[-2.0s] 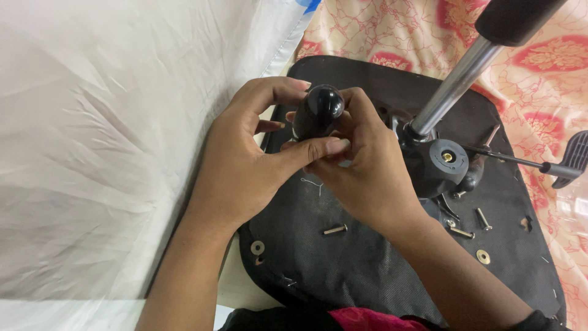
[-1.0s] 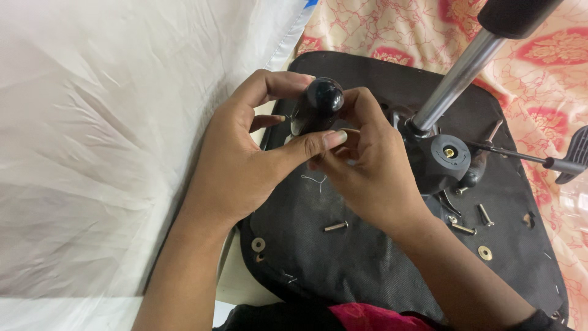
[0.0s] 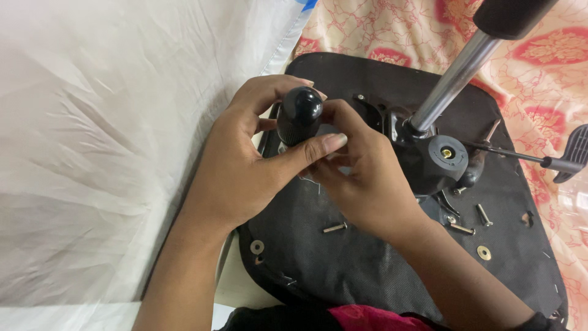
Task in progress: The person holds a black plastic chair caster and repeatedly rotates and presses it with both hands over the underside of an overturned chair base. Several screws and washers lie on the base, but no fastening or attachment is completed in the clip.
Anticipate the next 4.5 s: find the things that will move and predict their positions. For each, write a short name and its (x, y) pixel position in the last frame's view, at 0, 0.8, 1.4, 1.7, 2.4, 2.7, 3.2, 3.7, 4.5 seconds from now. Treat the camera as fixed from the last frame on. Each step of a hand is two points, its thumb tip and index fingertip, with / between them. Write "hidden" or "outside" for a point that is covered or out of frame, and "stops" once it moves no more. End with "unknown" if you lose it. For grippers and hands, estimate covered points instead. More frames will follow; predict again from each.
black ribbed-handle screwdriver: (300, 116) (310, 117) (306, 107) (304, 111) (301, 102) (305, 119) (301, 123) (306, 109) (320, 106)
left hand: (336, 143)/(312, 96) (335, 150)/(304, 103) (330, 130)/(309, 94) (335, 145)/(300, 115) (325, 135)/(306, 101) (338, 158)/(312, 111) (338, 159)/(313, 116) (328, 142)/(309, 98) (329, 141)/(319, 94)
right hand: (305, 160)/(308, 118) (302, 160)/(306, 122) (303, 155)/(310, 116) (300, 163)/(306, 131) (301, 154)/(299, 122) (298, 170)/(297, 131) (308, 168)/(302, 120) (304, 164)/(298, 123) (315, 151)/(304, 125)

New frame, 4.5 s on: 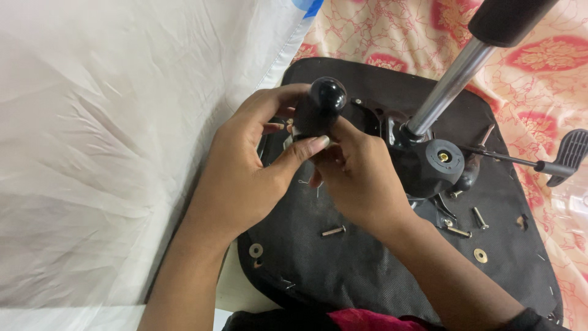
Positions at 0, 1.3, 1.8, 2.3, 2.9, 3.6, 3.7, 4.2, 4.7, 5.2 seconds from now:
black ribbed-handle screwdriver: (320, 109) (303, 110) (302, 120) (312, 110) (315, 108) (314, 99) (306, 101) (307, 116) (311, 122) (327, 112)
left hand: (329, 143)/(319, 96) (336, 143)/(300, 109) (337, 139)/(321, 104) (339, 145)/(312, 109) (338, 133)/(321, 91) (333, 126)/(314, 81) (326, 132)/(306, 80) (339, 144)/(330, 112) (345, 155)/(306, 121) (346, 143)/(321, 105)
right hand: (315, 153)/(304, 127) (296, 167)/(296, 146) (306, 167)/(295, 135) (303, 156)/(313, 123) (305, 166)/(303, 123) (306, 150)/(305, 108) (301, 163)/(303, 122) (305, 159)/(298, 143) (293, 169)/(293, 140) (313, 157)/(306, 127)

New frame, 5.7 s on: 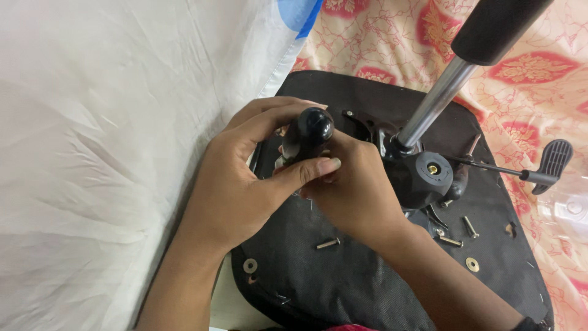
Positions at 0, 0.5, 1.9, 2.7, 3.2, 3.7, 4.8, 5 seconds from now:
left hand: (332, 168)/(316, 120) (333, 175)/(304, 100) (331, 159)/(315, 125) (336, 169)/(325, 129) (339, 173)/(304, 124) (335, 169)/(316, 133) (339, 182)/(322, 133) (337, 175)/(303, 130)
right hand: (301, 179)/(295, 145) (295, 179)/(288, 137) (307, 174)/(286, 132) (299, 176)/(291, 153) (297, 182)/(295, 157) (306, 180)/(282, 146) (303, 186)/(283, 160) (298, 186)/(282, 151)

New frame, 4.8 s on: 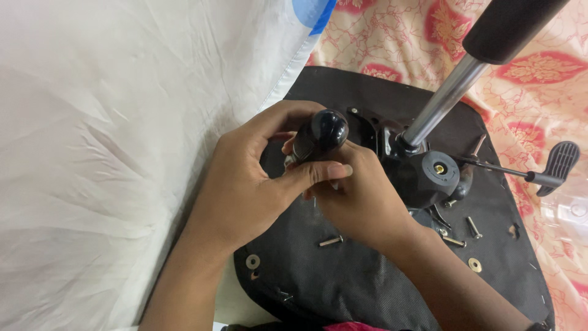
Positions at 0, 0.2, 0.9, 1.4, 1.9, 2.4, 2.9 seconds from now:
black ribbed-handle screwdriver: (320, 135) (309, 130) (312, 124) (319, 123) (294, 125) (293, 106) (298, 106)
left hand: (348, 178)/(331, 127) (346, 171)/(311, 123) (344, 152)/(317, 118) (333, 156)/(317, 103) (336, 153)/(293, 115) (335, 124)/(290, 80) (338, 130)/(297, 88)
right hand: (309, 181)/(290, 154) (304, 181)/(288, 145) (298, 179)/(301, 150) (304, 177)/(294, 155) (282, 211)/(288, 176) (286, 197)/(291, 179) (284, 190)/(289, 188)

